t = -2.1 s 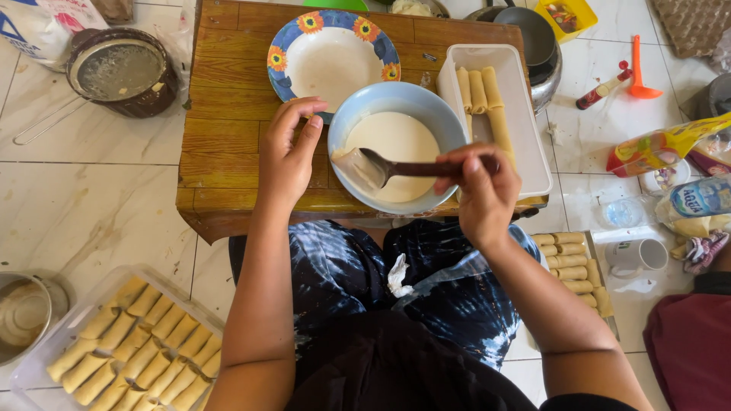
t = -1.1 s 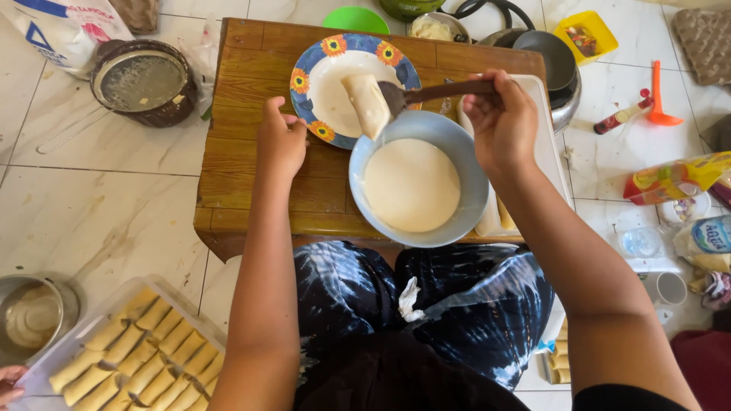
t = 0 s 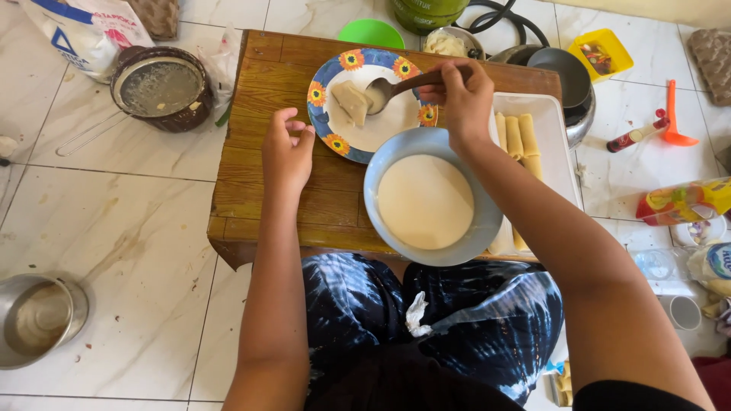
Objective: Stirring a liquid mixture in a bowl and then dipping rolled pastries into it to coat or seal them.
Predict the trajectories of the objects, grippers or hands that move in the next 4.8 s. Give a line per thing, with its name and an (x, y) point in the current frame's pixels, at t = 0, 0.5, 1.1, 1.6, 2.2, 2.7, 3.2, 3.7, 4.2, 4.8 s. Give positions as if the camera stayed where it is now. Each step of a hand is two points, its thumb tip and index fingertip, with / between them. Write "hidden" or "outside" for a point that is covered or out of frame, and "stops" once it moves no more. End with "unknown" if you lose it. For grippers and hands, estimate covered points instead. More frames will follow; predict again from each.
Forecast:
brown long-handled spoon: (413, 82) (451, 94) (450, 152) (450, 152) (450, 152) (450, 152) (450, 152) (443, 150) (473, 149) (491, 178)
pale yellow rolled pastry: (497, 170) (497, 170) (497, 170) (497, 170) (499, 168) (569, 139) (444, 207) (440, 214) stops
left hand: (311, 130)/(296, 112) (319, 127)/(311, 111) (348, 125)/(345, 108) (345, 125)/(344, 106) (340, 124)/(338, 105) (330, 132)/(325, 109) (336, 136)/(331, 115) (334, 138)/(330, 118) (342, 141)/(337, 121) (346, 143)/(340, 120)
right hand: (450, 65)/(442, 66) (526, 79)/(512, 77) (530, 123)/(530, 118) (502, 150)/(507, 147) (477, 170)/(492, 162) (554, 134)/(564, 116) (436, 210)/(434, 181) (464, 153)/(469, 137) (508, 150)/(511, 145) (529, 176)/(532, 176)

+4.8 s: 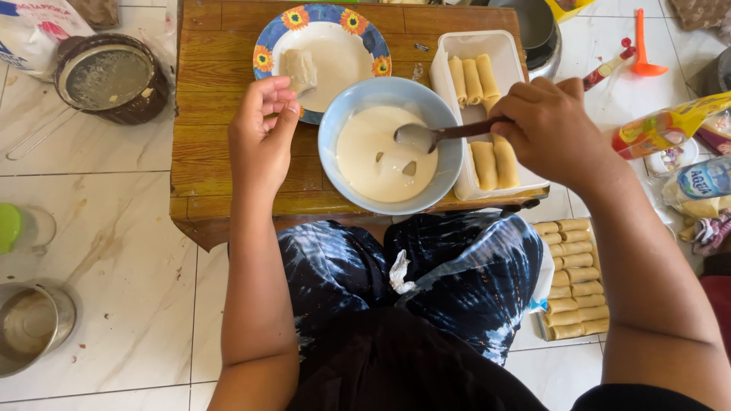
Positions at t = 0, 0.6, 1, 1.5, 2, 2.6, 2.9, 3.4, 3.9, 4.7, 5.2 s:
brown long-handled spoon: (457, 131) (435, 135) (454, 147) (462, 142) (443, 155) (436, 171) (427, 180) (421, 190) (409, 192) (407, 199) (407, 199)
pale yellow rolled pastry: (397, 166) (397, 166) (397, 166) (397, 166) (393, 176) (377, 183) (369, 181) (366, 181) (357, 177) stops
left hand: (300, 108)/(290, 84) (297, 104)/(292, 83) (300, 109)/(293, 86) (306, 109)/(298, 87) (303, 107)/(298, 86) (300, 105)/(295, 85) (298, 105)/(293, 85) (301, 106)/(296, 86) (304, 108)/(303, 90) (310, 109)/(308, 90) (311, 109)/(312, 92)
right hand: (494, 124)/(497, 123) (465, 133)/(477, 130) (499, 144)/(502, 140) (509, 145)/(510, 142) (473, 150)/(479, 148) (474, 170)/(473, 172) (458, 185)/(462, 182) (451, 198)/(456, 198) (438, 204)/(445, 205) (441, 221)/(446, 220) (438, 220)/(443, 220)

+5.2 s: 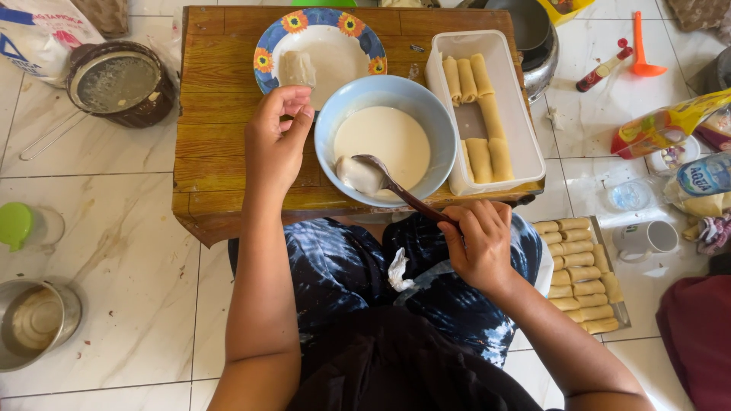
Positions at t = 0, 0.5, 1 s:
right hand: (436, 216)/(441, 216) (436, 217)/(443, 217) (457, 206)/(451, 208)

